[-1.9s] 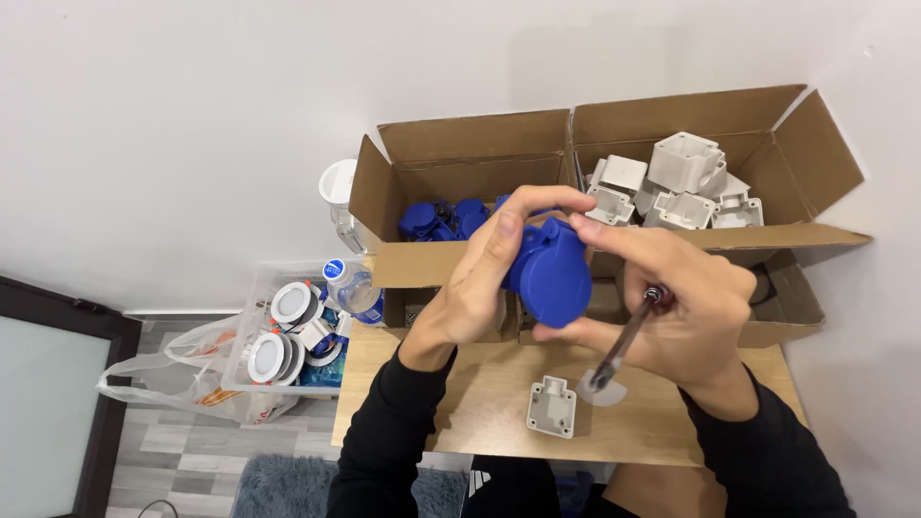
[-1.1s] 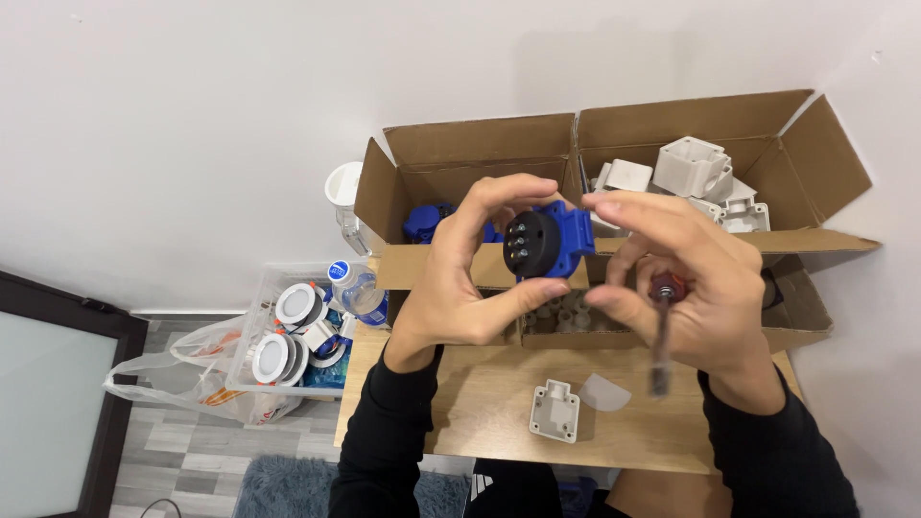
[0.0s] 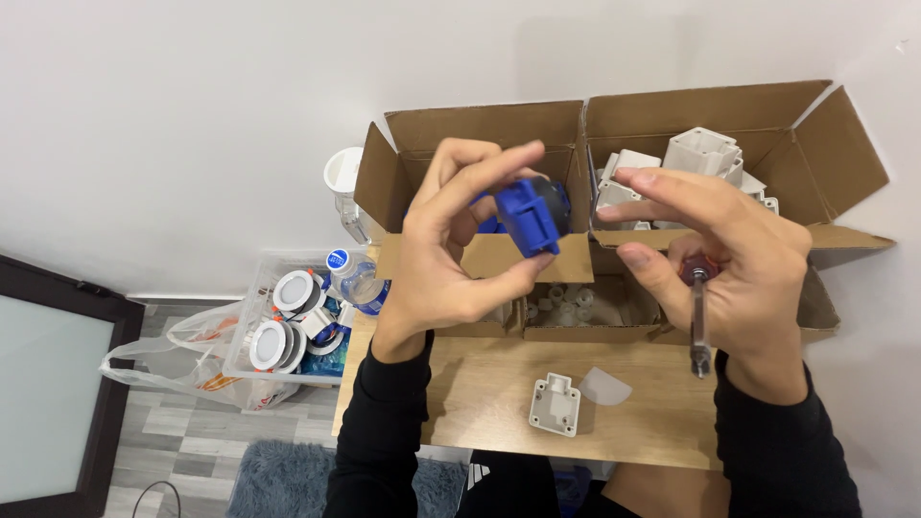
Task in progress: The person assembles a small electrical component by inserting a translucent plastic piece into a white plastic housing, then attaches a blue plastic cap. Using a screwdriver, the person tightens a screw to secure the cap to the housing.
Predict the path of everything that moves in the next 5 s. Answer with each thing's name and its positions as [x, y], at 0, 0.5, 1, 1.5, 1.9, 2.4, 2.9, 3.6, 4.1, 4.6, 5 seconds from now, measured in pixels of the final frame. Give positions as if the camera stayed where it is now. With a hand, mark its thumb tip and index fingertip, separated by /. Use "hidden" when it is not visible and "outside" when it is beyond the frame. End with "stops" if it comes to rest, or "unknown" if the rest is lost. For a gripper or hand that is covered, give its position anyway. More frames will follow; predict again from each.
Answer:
blue socket cap with hinged lid: [531, 214] [467, 200] [469, 181] [448, 186] [453, 183] [443, 207] [457, 172] [478, 205] [463, 198] [472, 193] [569, 226]
orange-handled screwdriver: [698, 276] [711, 274] [711, 271] [714, 271] [718, 271] [716, 269] [714, 265] [714, 264] [712, 264] [707, 265] [659, 276]
left hand: [546, 263]/[536, 152] [459, 181]/[451, 141] [446, 197]/[463, 121] [465, 212]/[443, 158] [415, 179]/[463, 130] [427, 180]/[426, 171] [412, 177]/[465, 102] [414, 191]/[486, 115] [432, 204]/[469, 111] [431, 162]/[482, 134] [535, 191]/[595, 158]
right hand: [618, 247]/[641, 179] [631, 238]/[658, 181] [629, 231]/[657, 178] [630, 233]/[658, 179] [636, 232]/[660, 187] [634, 230]/[660, 192] [632, 225]/[656, 189] [634, 222]/[658, 182] [633, 222]/[656, 182] [626, 224]/[650, 185] [566, 252]/[599, 190]

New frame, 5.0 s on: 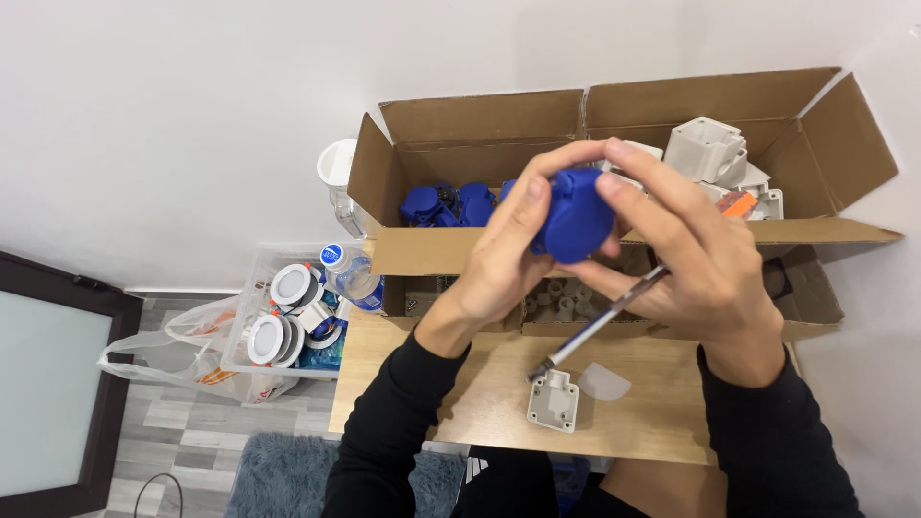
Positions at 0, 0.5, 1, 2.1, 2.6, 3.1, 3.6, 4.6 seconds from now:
blue socket cap with hinged lid: [573, 216] [580, 229] [575, 229] [566, 207] [577, 203] [496, 174] [430, 167] [406, 161]
orange-handled screwdriver: [666, 268] [680, 254] [675, 263] [677, 252] [684, 248] [706, 242] [711, 240] [714, 239]
left hand: [538, 180]/[601, 145] [524, 178]/[603, 161] [534, 179]/[604, 174] [589, 254]/[580, 156] [562, 223]/[571, 156] [516, 220]/[502, 116] [442, 161]/[421, 114] [341, 127]/[417, 124]
right hand: [570, 243]/[605, 178] [612, 277]/[616, 195] [591, 276]/[614, 192] [608, 220]/[613, 173] [609, 212]/[620, 175] [633, 201]/[668, 146] [642, 194]/[673, 145] [652, 188]/[681, 142]

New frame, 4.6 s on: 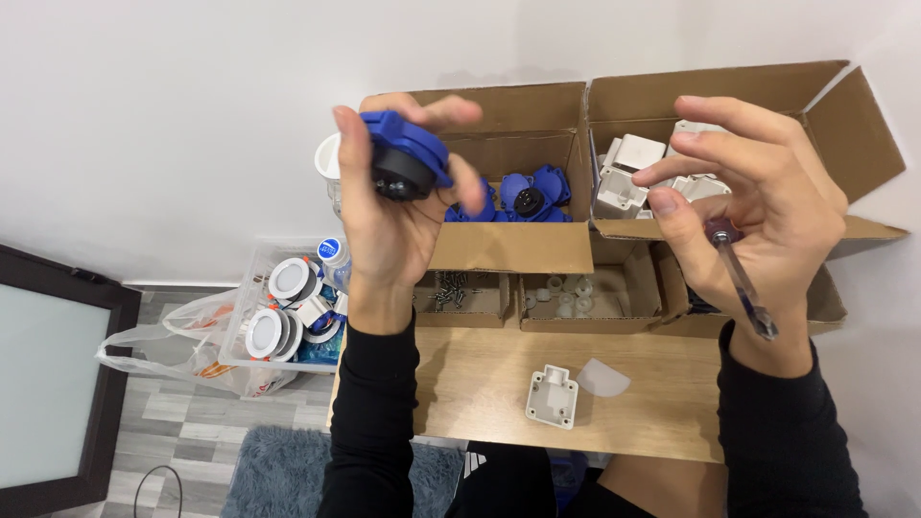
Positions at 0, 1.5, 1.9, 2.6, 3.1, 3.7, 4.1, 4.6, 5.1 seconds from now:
blue socket cap with hinged lid: [404, 155] [411, 126] [400, 141] [420, 140] [388, 170] [402, 153] [402, 145] [403, 152] [414, 141]
orange-handled screwdriver: [721, 237] [717, 237] [714, 237] [706, 243] [691, 253] [689, 258] [684, 261] stops
left hand: [337, 119]/[415, 117] [403, 137]/[412, 71] [339, 122]/[415, 82] [410, 167]/[392, 129] [337, 140]/[384, 140] [330, 128]/[392, 61] [349, 123]/[414, 53] [373, 168]/[400, 81] [392, 165]/[405, 62]
right hand: [658, 185]/[689, 136] [650, 180]/[677, 142] [643, 187]/[664, 162] [628, 200]/[645, 179] [613, 215]/[617, 199] [609, 223]/[613, 213] [606, 228]/[611, 216] stops

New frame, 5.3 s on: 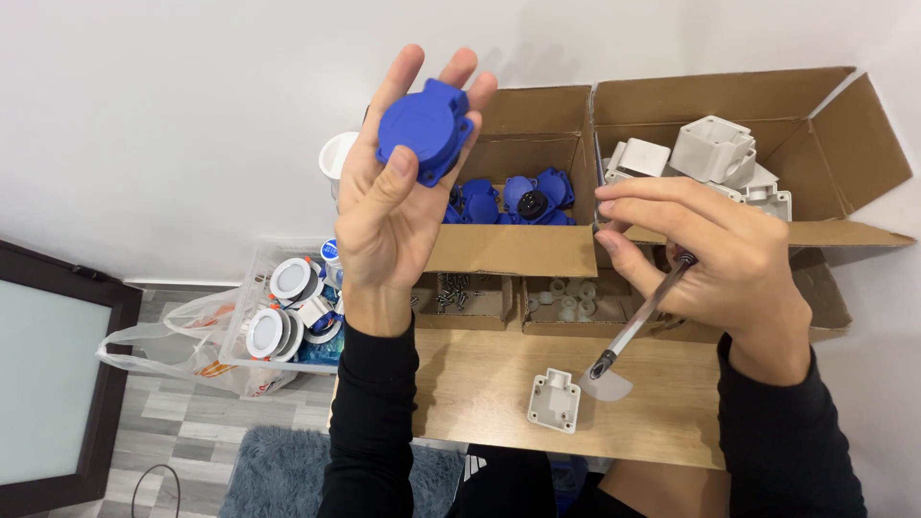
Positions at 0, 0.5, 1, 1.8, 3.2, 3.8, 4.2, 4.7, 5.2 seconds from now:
blue socket cap with hinged lid: [424, 132] [381, 147] [411, 144] [476, 144] hidden hidden hidden hidden hidden
orange-handled screwdriver: [685, 262] [686, 263] [687, 263] [697, 280] [708, 377] [700, 376] stops
translucent flat plastic piece: [607, 386] [607, 386] [607, 386] [607, 386] [607, 386] [607, 386] [592, 346] [596, 378] [576, 352]
left hand: [417, 155]/[417, 53] [316, 119]/[396, 89] [404, 145]/[413, 66] [491, 178]/[477, 95] [575, 414]/[546, 353] [545, 428]/[547, 360] [545, 422]/[550, 365] [549, 420]/[552, 364] [554, 416]/[557, 357]
right hand: [608, 230]/[612, 214] [608, 231]/[612, 216] [607, 229]/[612, 217] [630, 254]/[634, 214] [667, 362]/[662, 351] [642, 382]/[649, 370] [586, 434]/[606, 394] [629, 437]/[621, 435] [599, 401]/[595, 378]

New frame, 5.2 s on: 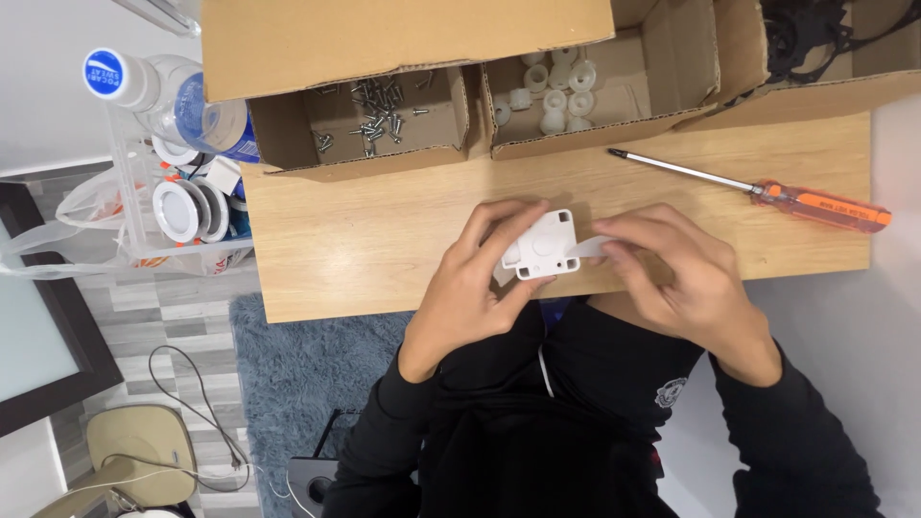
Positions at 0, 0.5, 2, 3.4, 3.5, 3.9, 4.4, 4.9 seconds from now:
white plastic housing: [540, 246] [541, 244] [540, 241] [543, 245] [544, 246] [537, 256] [545, 266] [542, 271]
translucent flat plastic piece: [591, 248] [562, 245] [569, 247] [615, 234] [617, 237] [604, 249] [599, 257] [592, 259]
left hand: [551, 279]/[547, 203] [543, 276]/[557, 206] [527, 270]/[550, 204] [551, 271]/[543, 199] [553, 271]/[539, 196] [569, 286]/[553, 213] [583, 302]/[544, 228] [580, 305]/[545, 226]
right hand: [609, 250]/[604, 222] [576, 261]/[564, 232] [568, 260]/[563, 232] [600, 241]/[608, 207] [599, 245]/[610, 213] [589, 256]/[600, 215] [585, 264]/[595, 233] [577, 265]/[587, 234]

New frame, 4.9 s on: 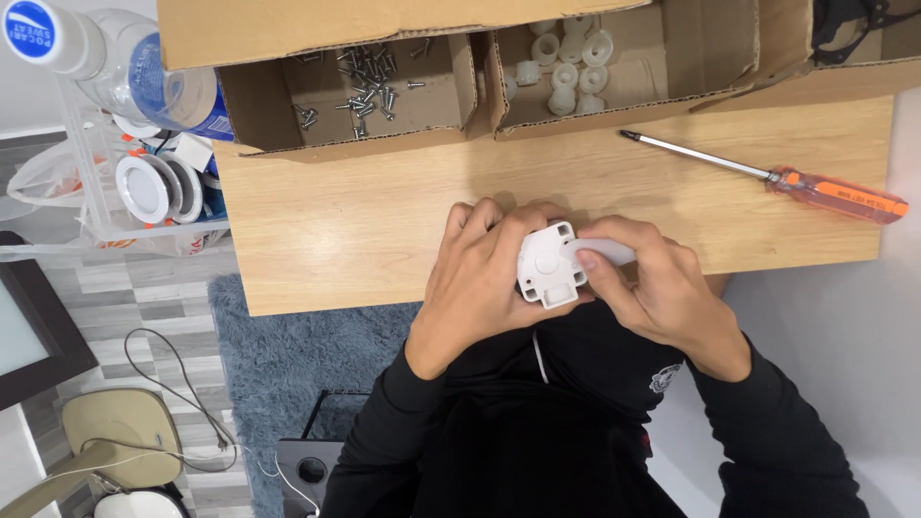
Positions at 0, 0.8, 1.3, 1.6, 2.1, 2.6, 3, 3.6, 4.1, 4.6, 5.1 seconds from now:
translucent flat plastic piece: [600, 252] [602, 255] [599, 249] [600, 249] [603, 250] [608, 252] [604, 257] [599, 259] [597, 259] [598, 255] [580, 261]
right hand: [585, 257]/[597, 226] [583, 259]/[596, 229] [584, 266]/[590, 231] [583, 266]/[589, 229] [585, 265]/[589, 229] [594, 261]/[584, 236] [593, 266]/[582, 241] [591, 268]/[575, 241] [593, 270]/[575, 243] [587, 265]/[576, 236] [574, 271]/[558, 246]

